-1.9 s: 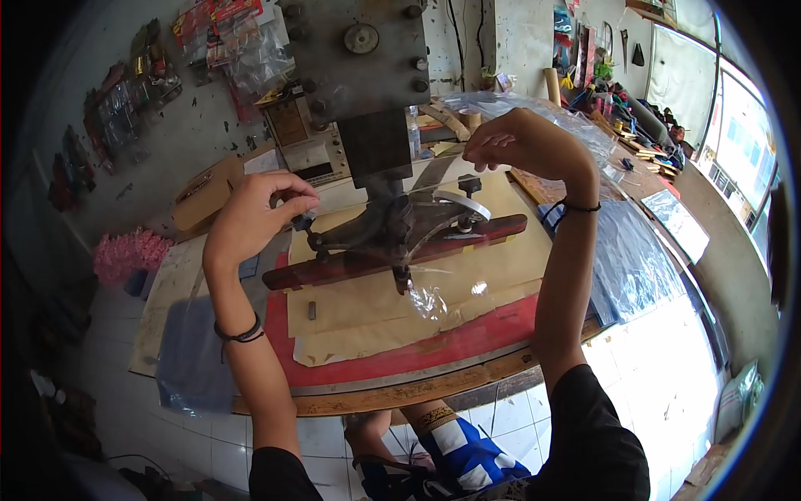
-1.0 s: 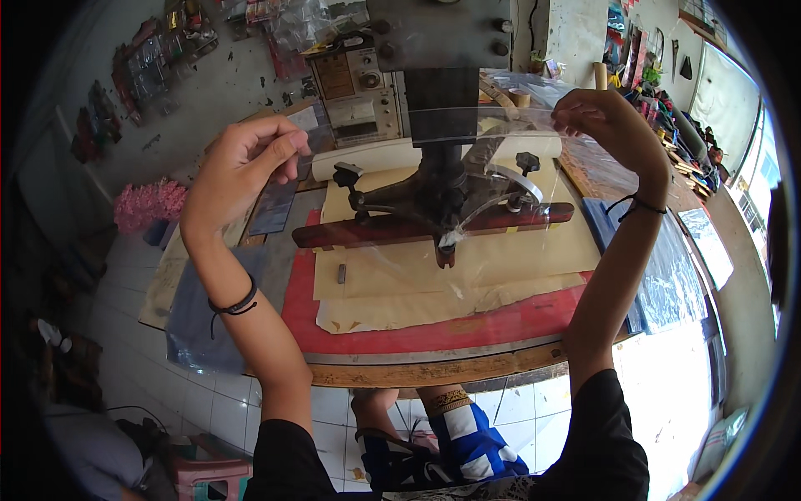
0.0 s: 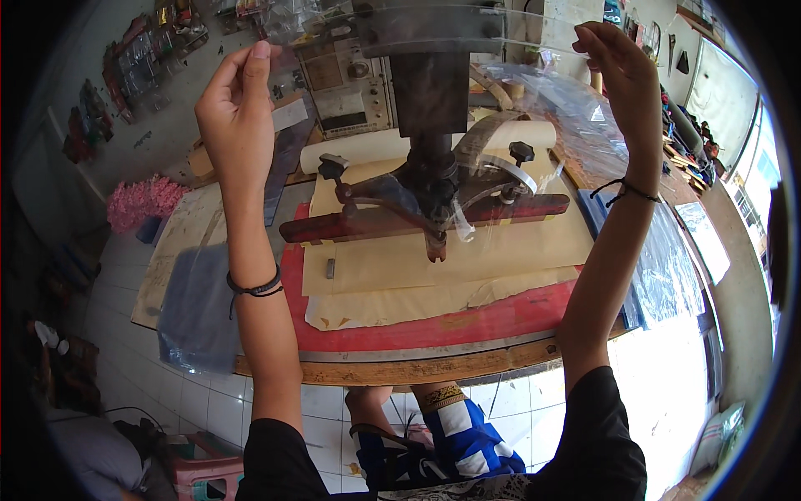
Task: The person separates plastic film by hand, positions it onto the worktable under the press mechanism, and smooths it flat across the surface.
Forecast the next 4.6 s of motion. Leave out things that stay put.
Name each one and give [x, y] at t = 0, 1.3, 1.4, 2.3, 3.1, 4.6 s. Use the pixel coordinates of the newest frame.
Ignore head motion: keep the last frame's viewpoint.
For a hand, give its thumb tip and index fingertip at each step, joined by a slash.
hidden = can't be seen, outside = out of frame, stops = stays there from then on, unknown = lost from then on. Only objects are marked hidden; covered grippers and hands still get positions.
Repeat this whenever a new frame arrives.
clear plastic sheet: [425, 125] [422, 123] [423, 123] [340, 201] [355, 194] [432, 164]
left hand: [263, 46]/[275, 50] [259, 45]/[273, 46] [259, 45]/[274, 48] [179, 57]/[207, 57] [190, 54]/[221, 60] [306, 78]/[311, 88]
right hand: [586, 39]/[577, 28] [585, 32]/[577, 22] [585, 31]/[576, 22] [497, 22]/outside [407, 164]/[396, 90] [543, 65]/[543, 60]

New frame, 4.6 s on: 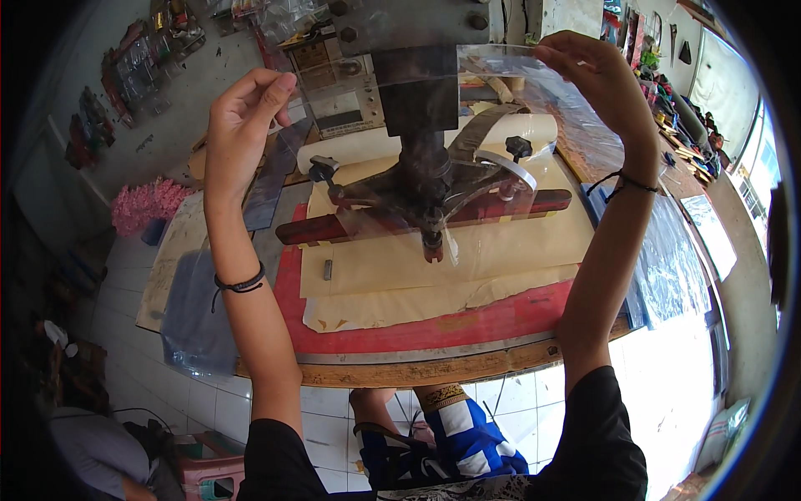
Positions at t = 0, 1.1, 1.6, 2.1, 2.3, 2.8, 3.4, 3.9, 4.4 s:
clear plastic sheet: [423, 163] [422, 162] [422, 162] [423, 163] [422, 163] [423, 162] [424, 163] [427, 206] [427, 211]
right hand: [537, 55]/[538, 51] [542, 55]/[540, 49] [541, 52]/[539, 46] [541, 53]/[540, 47] [543, 53]/[540, 47] [543, 54]/[541, 48] [545, 60]/[544, 55] [545, 122]/[540, 121] [554, 137]/[545, 127]

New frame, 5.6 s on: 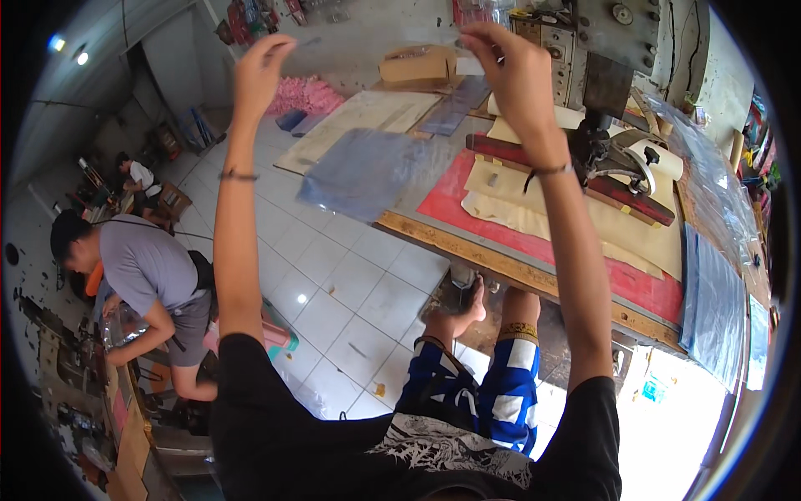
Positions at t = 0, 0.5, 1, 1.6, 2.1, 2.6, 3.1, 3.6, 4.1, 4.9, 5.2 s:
clear plastic sheet: [376, 106] [356, 176] [350, 171] [357, 172] stops
left hand: [285, 50]/[287, 46] [288, 194]/[289, 190] [282, 191]/[284, 184] [559, 349]/[564, 345] [567, 361]/[566, 357] [559, 360]/[559, 357] [574, 352]/[578, 351] [574, 352]/[575, 348] [571, 354]/[573, 353] [560, 381]/[564, 381] [567, 369]/[572, 368]
right hand: [468, 49]/[468, 39] [388, 211]/[383, 205] [375, 226]/[363, 219] [490, 258]/[485, 247] [498, 257]/[494, 248] [513, 272]/[514, 266] [582, 449]/[572, 449] [596, 458]/[590, 456] [502, 392]/[501, 387] [564, 385]/[562, 381] [483, 392]/[479, 390]

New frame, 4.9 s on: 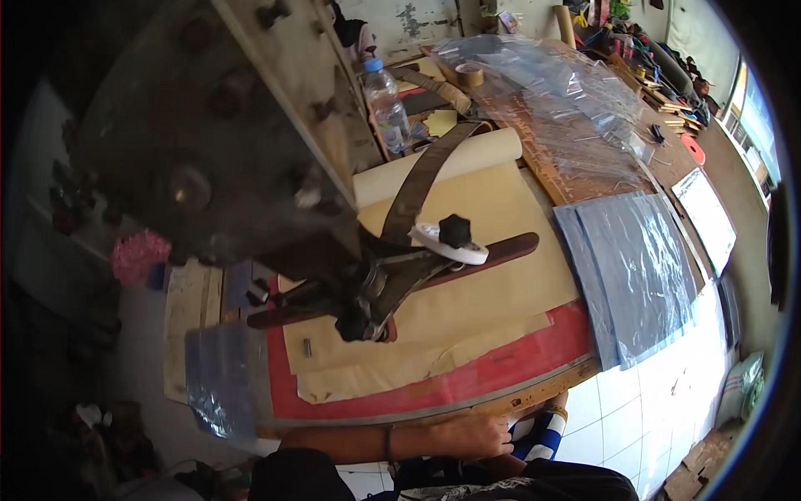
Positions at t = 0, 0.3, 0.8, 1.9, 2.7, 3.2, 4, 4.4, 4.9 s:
clear plastic sheet: [632, 273] [632, 273] [632, 273] [632, 273] [632, 273] [636, 270] [539, 358] [512, 364] [434, 415]
left hand: [494, 450]/[498, 446] [497, 430]/[501, 425] [504, 420]/[505, 413] [517, 431]/[527, 428] [522, 435]/[535, 428] [519, 431]/[529, 424] [506, 334]/[517, 311] [487, 362]/[478, 319] [361, 394]/[334, 358]
right hand: [519, 402]/[515, 397] [461, 436]/[457, 435] [461, 438]/[463, 441] [422, 438]/[418, 428] [587, 240]/[600, 213] [600, 332]/[606, 306] [522, 436]/[514, 426] [587, 378]/[598, 361] [506, 401]/[513, 376]

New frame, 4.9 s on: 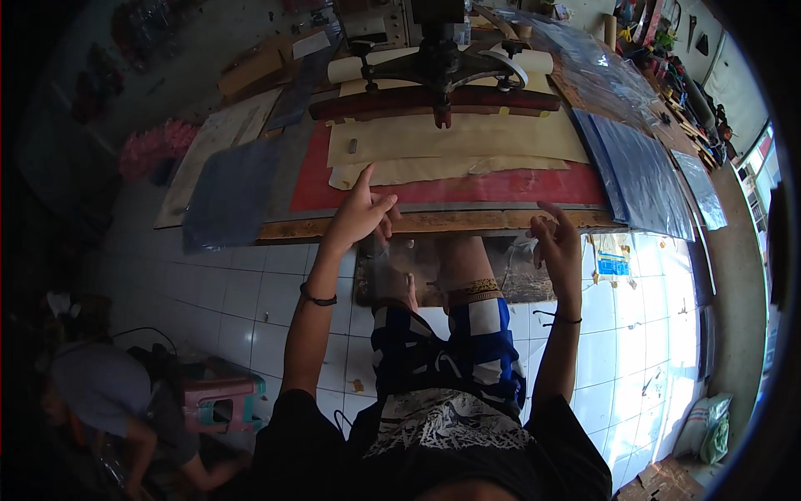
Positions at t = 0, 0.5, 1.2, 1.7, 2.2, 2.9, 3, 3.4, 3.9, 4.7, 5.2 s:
clear plastic sheet: [461, 232] [432, 217] [422, 209] [424, 202] [425, 202] [426, 210] [426, 208] [429, 209] [430, 206] [431, 211] [429, 216]
left hand: [391, 197]/[371, 166] [363, 178]/[360, 168] [353, 185]/[358, 171] [355, 176]/[358, 167] [353, 177]/[359, 173] [354, 173]/[357, 171] [354, 174]/[357, 171] [354, 177]/[347, 179] [353, 175]/[347, 171] stops
right hand: [534, 221]/[538, 207] [516, 192]/[517, 174] [507, 179]/[503, 177] [509, 168]/[505, 165] [514, 172]/[510, 167] [508, 168]/[507, 161] [507, 168]/[507, 163] [508, 172]/[510, 171] stops

